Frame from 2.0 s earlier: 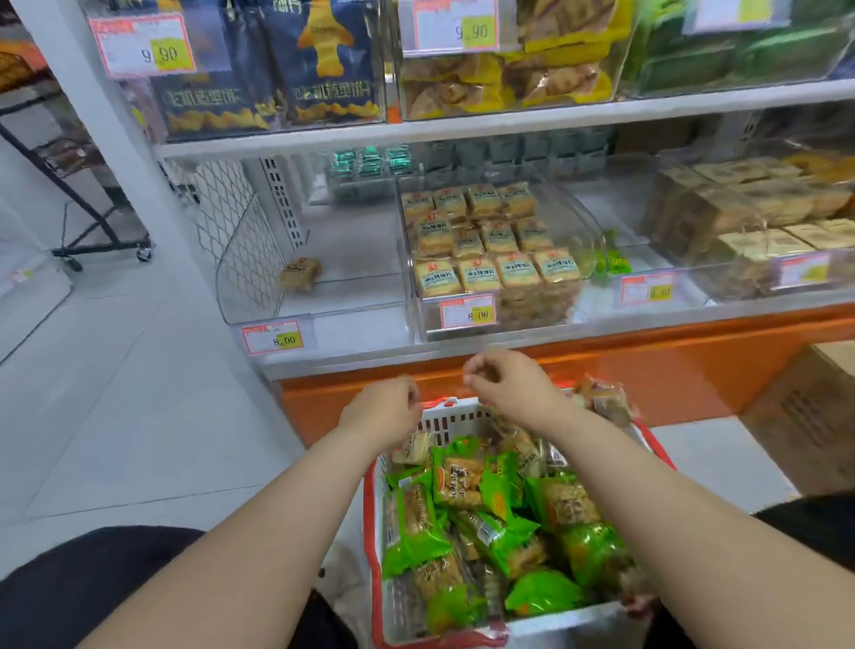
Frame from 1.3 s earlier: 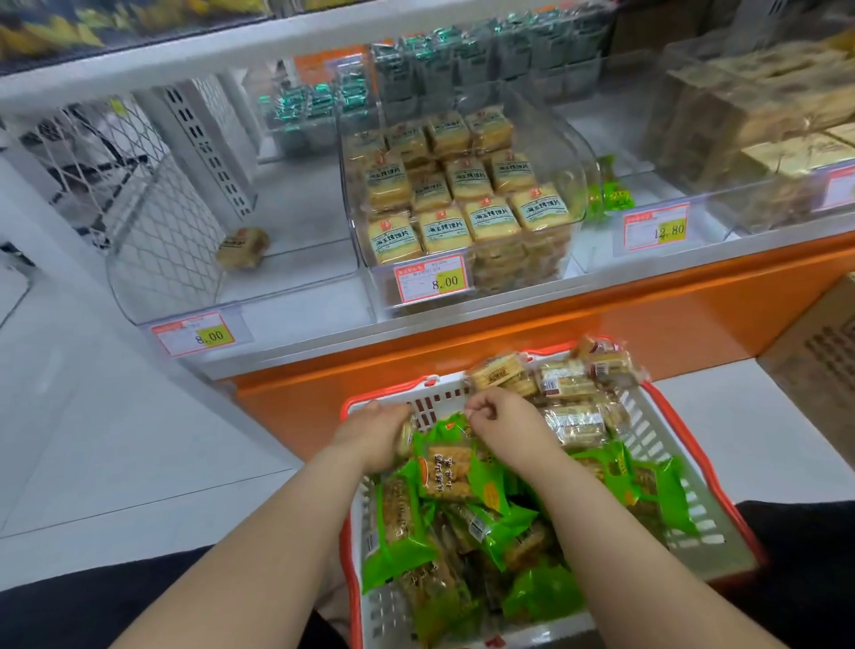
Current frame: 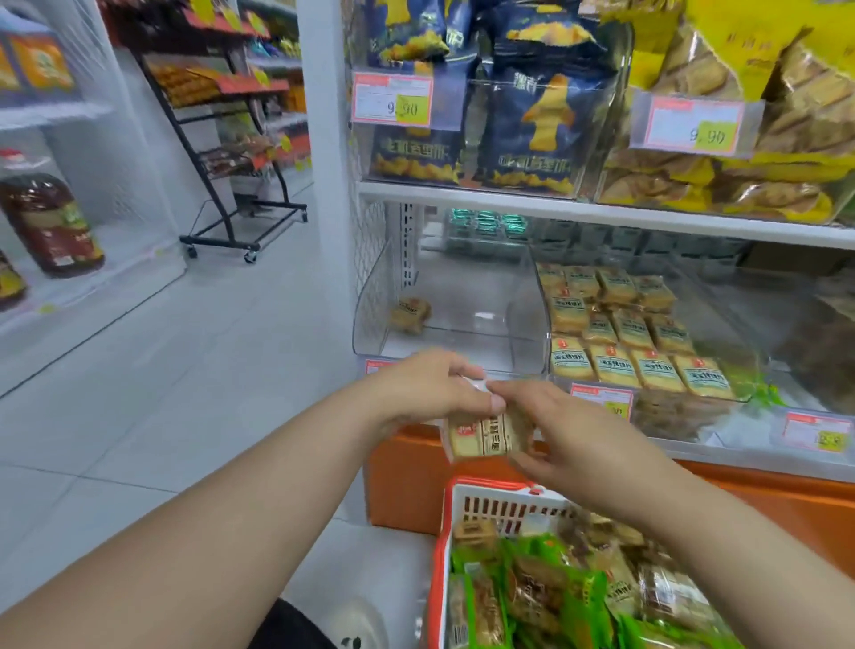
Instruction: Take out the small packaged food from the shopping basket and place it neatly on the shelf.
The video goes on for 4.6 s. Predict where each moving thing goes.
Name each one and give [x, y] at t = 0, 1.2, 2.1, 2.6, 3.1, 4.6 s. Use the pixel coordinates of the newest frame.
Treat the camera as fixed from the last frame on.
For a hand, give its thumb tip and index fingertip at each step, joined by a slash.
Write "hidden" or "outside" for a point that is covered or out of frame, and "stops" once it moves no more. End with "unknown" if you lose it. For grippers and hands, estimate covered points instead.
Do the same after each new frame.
small cracker packet with cream label: [484, 434] [426, 311] [437, 314] stops
small cracker packet with pale green label: [597, 506] [597, 506] [597, 506] [588, 509] [605, 487] [616, 526]
left hand: [509, 404]/[494, 384] [430, 385]/[416, 359] [497, 434]/[496, 415] [574, 548]/[569, 527] [576, 473]/[576, 474] [563, 527]/[525, 491]
right hand: [502, 450]/[480, 378] [410, 330]/[434, 308] [524, 411]/[521, 402] [597, 525]/[601, 475] [656, 538]/[633, 490] [631, 536]/[624, 501]

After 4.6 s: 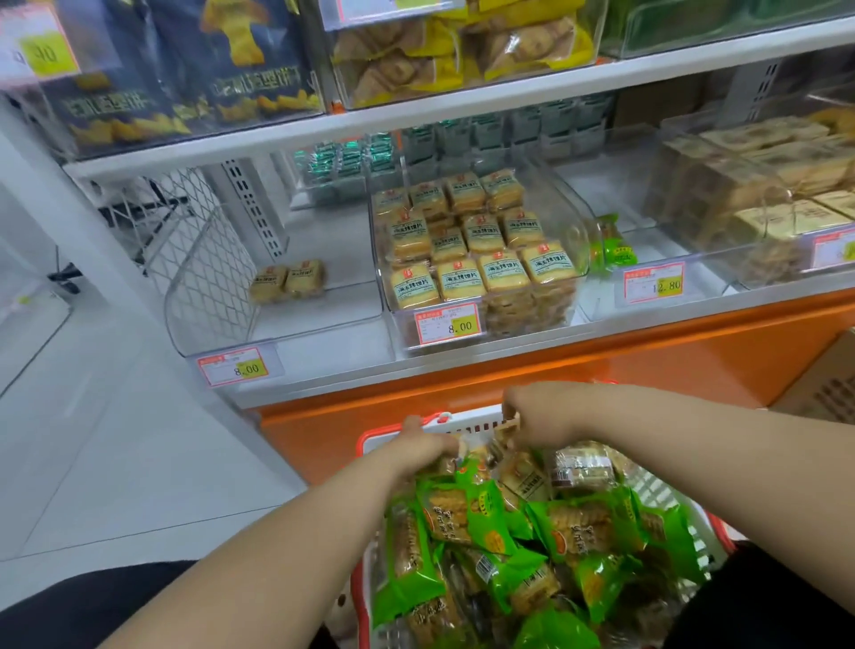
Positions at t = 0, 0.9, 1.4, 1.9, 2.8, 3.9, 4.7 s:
small cracker packet with pale green label: [505, 431] [459, 208] [445, 221] [434, 223] [442, 225] stops
small cracker packet with pale green label: hidden hidden hidden hidden [561, 422] [540, 358] [502, 212]
left hand: [460, 448]/[427, 425] [438, 201]/[434, 214] [392, 241]/[408, 232] [415, 249]/[423, 229] [503, 432]/[507, 428] [527, 349]/[522, 318] [513, 232]/[487, 175]
right hand: [505, 439]/[503, 407] [466, 194]/[481, 187] [440, 245]/[444, 203] [423, 246]/[446, 208] [561, 414]/[559, 391] [534, 360]/[536, 348] [563, 233]/[559, 221]

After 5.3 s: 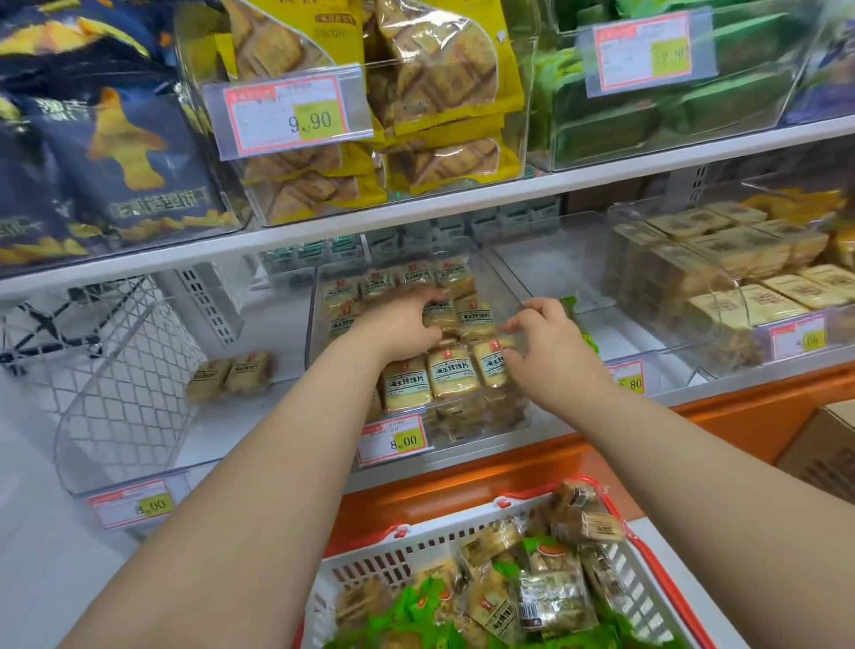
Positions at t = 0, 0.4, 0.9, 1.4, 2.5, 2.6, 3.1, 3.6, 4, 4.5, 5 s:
small cracker packet with pale green label: [553, 598] [553, 598] [553, 598] [553, 598] [525, 497] [534, 497] [503, 358] [466, 315] [474, 282] [475, 304] [478, 304]
left hand: [437, 326]/[443, 290] [436, 337]/[438, 286] [485, 410]/[493, 393] [515, 566]/[519, 565] [513, 531]/[517, 507] [518, 541]/[524, 492] [522, 422]/[475, 319] [484, 343]/[447, 280] [487, 295]/[462, 260] [475, 320]/[480, 278] [480, 327]/[477, 281]
right hand: [504, 341]/[504, 317] [509, 354]/[509, 319] [537, 421]/[536, 405] [592, 541]/[597, 484] [569, 498]/[562, 469] [560, 499]/[563, 472] [510, 404]/[515, 396] [528, 338]/[532, 314] [538, 338]/[525, 324] [538, 340]/[524, 324] [538, 339]/[533, 313]

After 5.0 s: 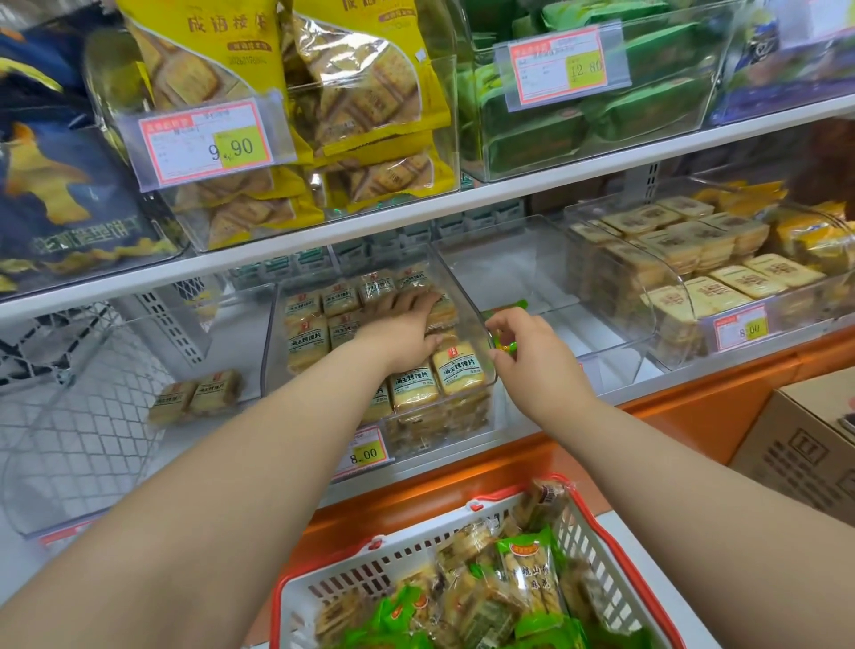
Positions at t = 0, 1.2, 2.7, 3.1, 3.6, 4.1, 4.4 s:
small cracker packet with pale green label: [466, 546] [469, 549] [366, 523] [354, 415] [311, 403] [323, 400] [305, 395]
left hand: [440, 333]/[436, 288] [421, 582]/[438, 578] [331, 548]/[342, 480] [334, 448]/[314, 364] [306, 430]/[303, 375] [304, 425]/[308, 374] [401, 558]/[401, 485]
right hand: [492, 344]/[487, 319] [474, 522]/[494, 511] [370, 545]/[393, 523] [352, 436]/[366, 410] [302, 391]/[316, 390] [353, 395]/[351, 389] [433, 496]/[435, 512]

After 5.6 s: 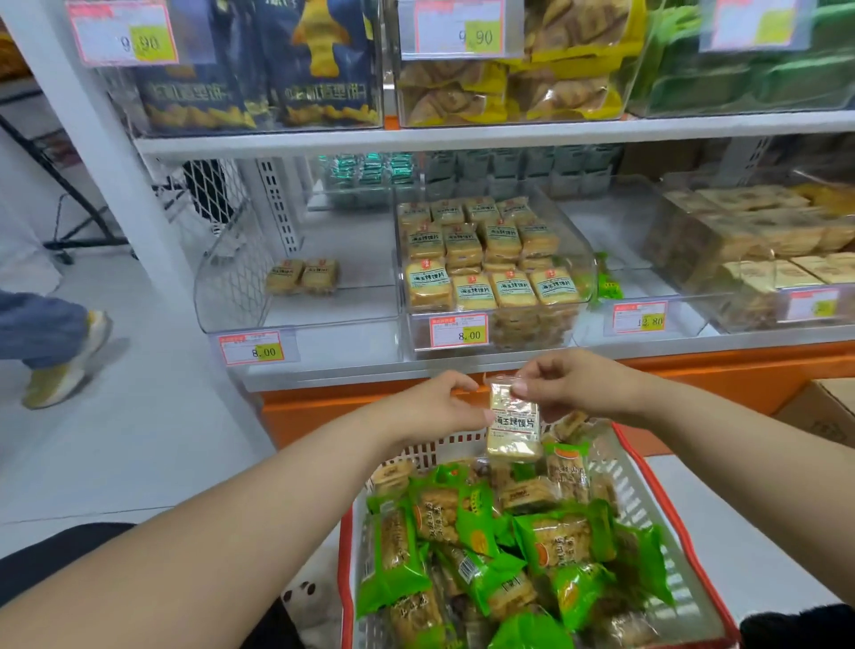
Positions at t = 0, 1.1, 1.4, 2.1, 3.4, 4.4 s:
small cracker packet with cream label: [513, 423] [354, 272] [343, 253] [349, 270] stops
small cracker packet with cream label: hidden hidden hidden hidden [503, 465] [485, 431]
left hand: [497, 413]/[479, 387] [356, 303]/[352, 246] [352, 273]/[343, 257] [360, 279]/[354, 259] [438, 455]/[445, 439] [457, 427]/[449, 403]
right hand: [509, 387]/[513, 395] [399, 273]/[396, 247] [392, 294]/[391, 267] [395, 292]/[393, 264] [516, 469]/[514, 462] [513, 442]/[498, 434]

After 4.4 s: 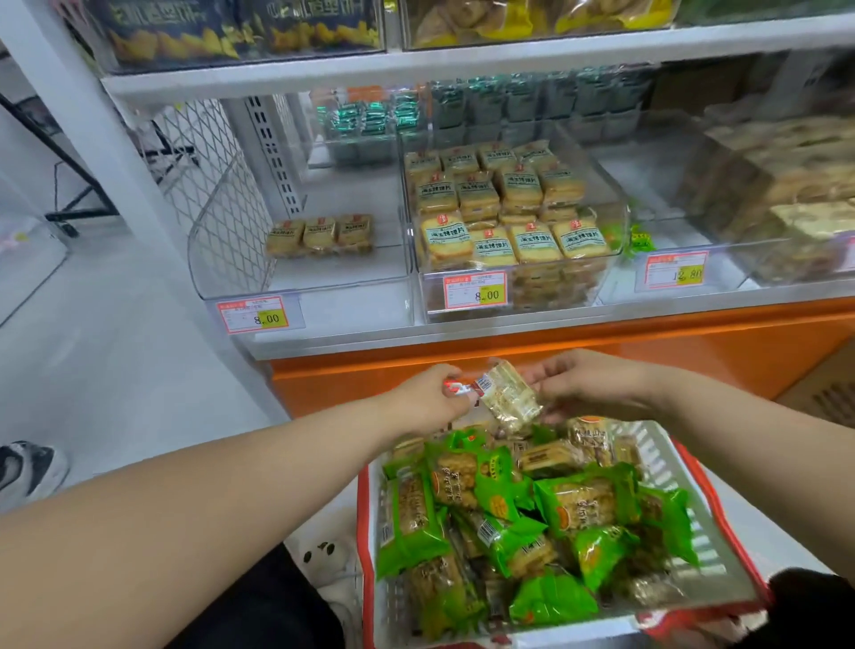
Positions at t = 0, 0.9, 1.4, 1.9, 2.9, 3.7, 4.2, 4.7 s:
small cracker packet with cream label: [505, 396] [534, 340] [406, 232] [371, 200] [384, 223] [392, 229] stops
small cracker packet with pale green label: [550, 458] [550, 458] [550, 458] [550, 458] [550, 458] [538, 450] [536, 408] [524, 372]
left hand: [475, 393]/[465, 368] [512, 332]/[520, 298] [417, 265]/[411, 187] [376, 215]/[359, 177] [386, 235]/[379, 227] [523, 442]/[526, 437] [516, 364]/[524, 388] [504, 375]/[514, 318]
right hand: [535, 407]/[519, 400] [553, 338]/[553, 325] [429, 239]/[435, 229] [403, 265]/[403, 211] [420, 255]/[422, 200] [557, 468]/[558, 434] [574, 399]/[587, 409] [567, 349]/[544, 332]

